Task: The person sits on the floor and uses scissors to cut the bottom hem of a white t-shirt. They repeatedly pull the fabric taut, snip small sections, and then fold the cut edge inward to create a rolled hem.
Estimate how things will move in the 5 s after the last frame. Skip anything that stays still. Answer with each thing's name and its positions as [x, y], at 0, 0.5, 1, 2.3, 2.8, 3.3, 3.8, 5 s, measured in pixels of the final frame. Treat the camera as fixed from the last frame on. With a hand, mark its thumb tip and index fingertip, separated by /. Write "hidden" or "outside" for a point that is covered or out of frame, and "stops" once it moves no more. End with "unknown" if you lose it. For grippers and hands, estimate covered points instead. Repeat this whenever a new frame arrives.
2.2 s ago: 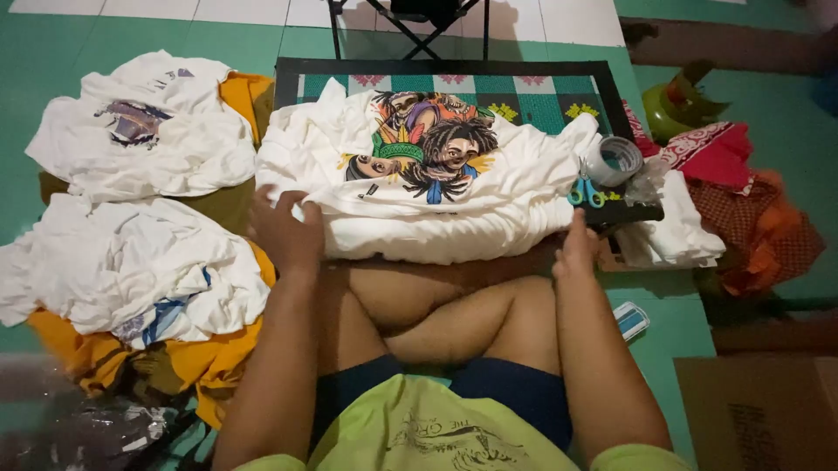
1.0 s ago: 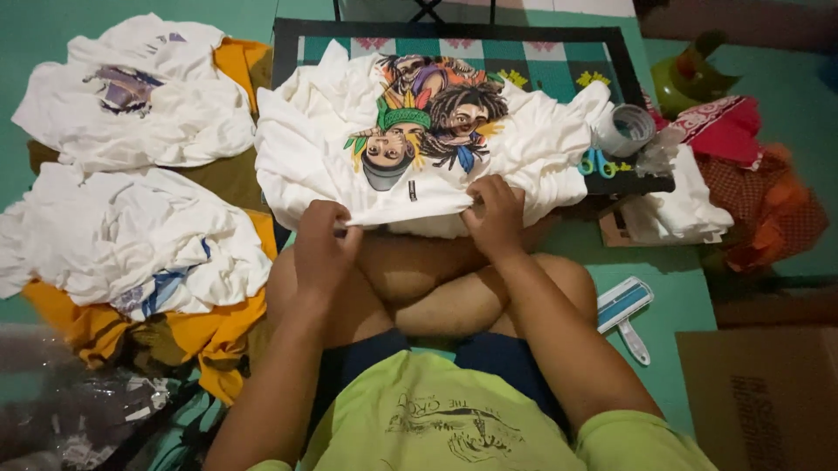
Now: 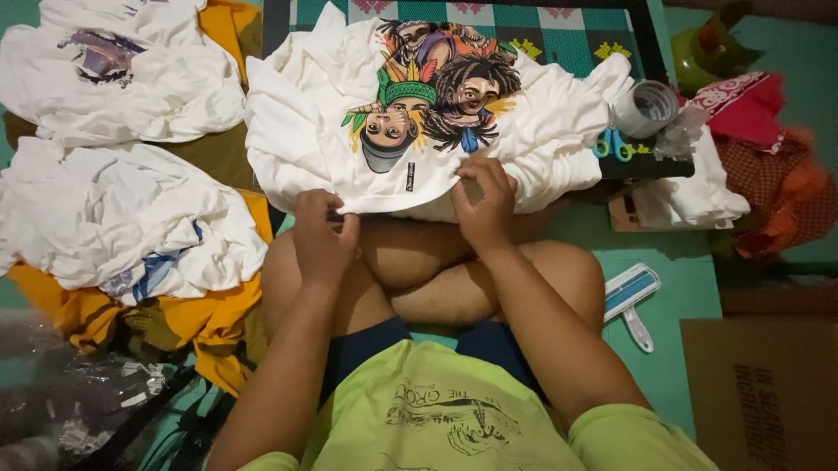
white t-shirt with colorful faces print: [422, 118] [418, 108] [420, 92] [409, 86] [404, 81] stops
left hand: [347, 215]/[338, 208] [338, 161]/[344, 160] [334, 89]/[366, 91] [343, 106]/[379, 108] [387, 119]/[382, 88] [386, 118]/[384, 90] [384, 125]/[391, 106] [387, 130]/[389, 111]
right hand: [456, 180]/[458, 178] [491, 139]/[488, 136] [486, 105]/[491, 91] [488, 99]/[485, 84] [466, 98]/[469, 79] [396, 117]/[406, 99] [398, 122]/[399, 117] [395, 125]/[394, 118]

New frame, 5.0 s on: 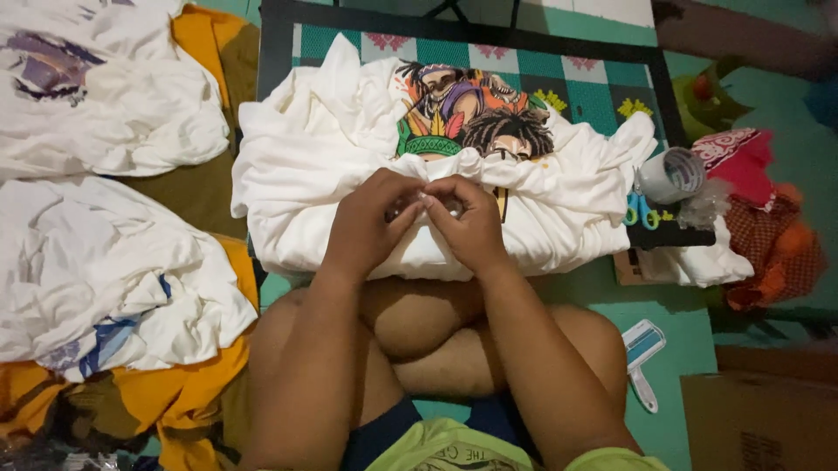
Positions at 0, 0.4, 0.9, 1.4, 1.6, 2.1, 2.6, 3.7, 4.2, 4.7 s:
white t-shirt with colorful faces print: [439, 149] [442, 150] [456, 154] [454, 162] [451, 161] [453, 161] [452, 160] [436, 156] stops
blue-handled scissors: [636, 203] [636, 203] [636, 203] [636, 203] [637, 212] [635, 215] [643, 224] [442, 242] [433, 226] [432, 225]
left hand: [419, 206]/[423, 186] [414, 199]/[410, 193] [413, 200]/[413, 200] [411, 202]/[409, 204] [406, 203]/[407, 204] [408, 204]/[408, 204] [409, 206]/[413, 201] [400, 213]/[403, 208] [402, 218]/[410, 214] [400, 219]/[409, 214]
right hand: [426, 198]/[425, 190] [425, 197]/[428, 192] [601, 211]/[601, 203] [637, 221]/[652, 217] [635, 232]/[652, 219] [638, 230]/[648, 229] [657, 246]/[661, 237] [451, 252]/[439, 255] [442, 239]/[429, 239] [440, 237]/[427, 235]

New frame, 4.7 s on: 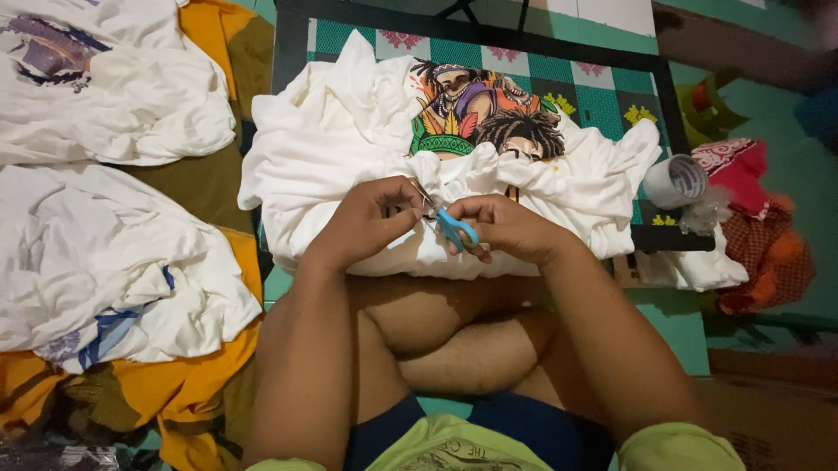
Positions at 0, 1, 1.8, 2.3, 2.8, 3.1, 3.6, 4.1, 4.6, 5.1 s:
blue-handled scissors: [446, 221] [466, 223] [472, 214] [471, 215] [439, 190] [437, 188] [439, 188] [436, 188] [440, 209] [437, 222]
left hand: [417, 214]/[425, 210] [405, 184]/[412, 173] [419, 172]/[418, 167] [399, 172]/[401, 157] [408, 177]/[409, 163] [397, 179]/[397, 169] [390, 213]/[394, 204] [405, 217]/[413, 207] [400, 209]/[413, 200] [388, 203]/[393, 176]
right hand: [456, 233]/[441, 231] [495, 237]/[463, 237] [498, 227]/[464, 227] [497, 229]/[465, 226] [461, 213]/[431, 196] [458, 209]/[430, 198] [460, 203]/[433, 198] [453, 208]/[427, 200] [456, 232]/[436, 223] [457, 234]/[437, 236]

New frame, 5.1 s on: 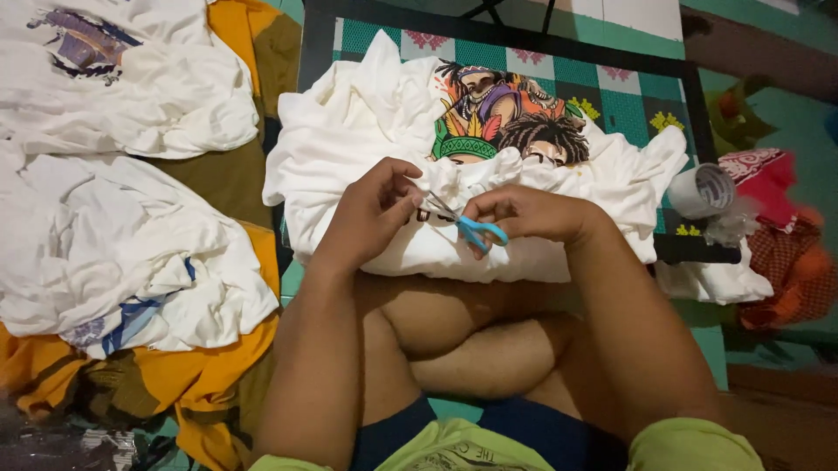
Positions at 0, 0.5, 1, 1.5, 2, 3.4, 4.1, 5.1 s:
white t-shirt with colorful faces print: [469, 150] [469, 148] [466, 149] [466, 150] [465, 150] [502, 167] [501, 170] [509, 177]
blue-handled scissors: [463, 224] [454, 221] [447, 211] [446, 211] [448, 212] [600, 178] [629, 178] [625, 176]
left hand: [413, 203]/[419, 176] [412, 194]/[410, 168] [418, 193]/[412, 167] [424, 197]/[426, 153] [426, 199]/[422, 144] [390, 165]/[400, 209] [458, 235]/[467, 224] [380, 223]/[371, 232]
right hand: [483, 236]/[460, 238] [465, 229]/[452, 239] [461, 224]/[441, 230] [460, 226]/[441, 228] [459, 229]/[444, 228] [579, 194]/[602, 170] [598, 194]/[630, 171] [595, 195]/[628, 174]

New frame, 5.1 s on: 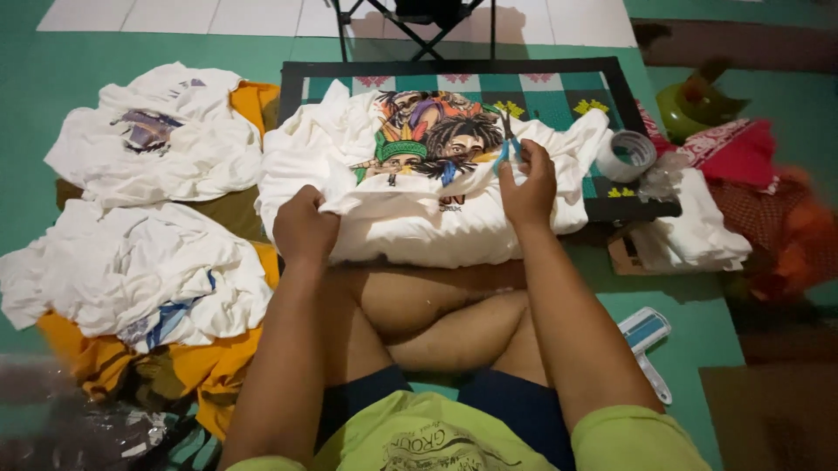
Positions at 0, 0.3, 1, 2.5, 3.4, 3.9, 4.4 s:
blue-handled scissors: [508, 141] [518, 147] [554, 150] stops
left hand: [326, 207]/[321, 215] [369, 226]/[361, 213] [325, 206]/[320, 186] [359, 170]/[362, 168] [369, 211]/[365, 203] [400, 194]/[403, 208] [376, 195]/[385, 199]
right hand: [503, 167]/[523, 143] [519, 170]/[536, 148] [418, 224]/[421, 188] [479, 179]/[479, 163] [414, 184]/[415, 189] [423, 185]/[426, 198] [416, 187]/[418, 206]

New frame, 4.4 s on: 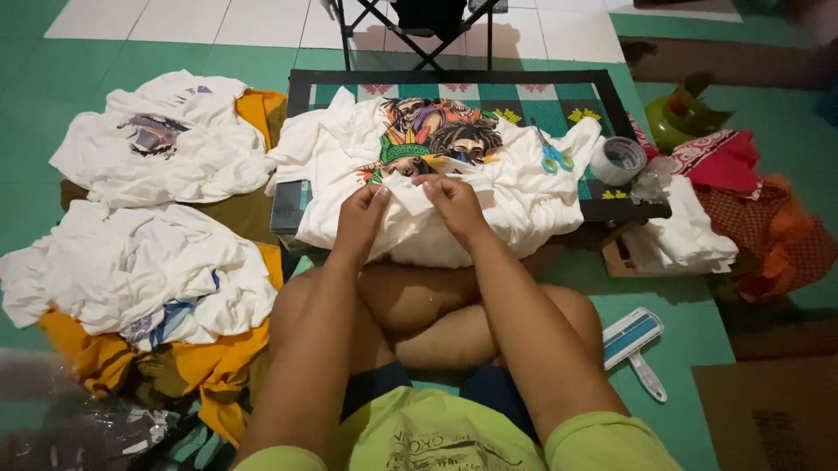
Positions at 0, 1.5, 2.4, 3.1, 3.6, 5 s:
white t-shirt with colorful faces print: [432, 167] [429, 165] [430, 162] [435, 144] stops
left hand: [384, 191]/[392, 195] [396, 173]/[398, 175] [382, 174]/[398, 174] [398, 158]/[406, 169] [389, 155]/[399, 165] [432, 170]/[429, 148]
right hand: [423, 183]/[425, 201] [432, 179]/[432, 181] [448, 180]/[443, 172] [445, 156]/[441, 166] [456, 161]/[450, 168] [455, 163]/[453, 163]

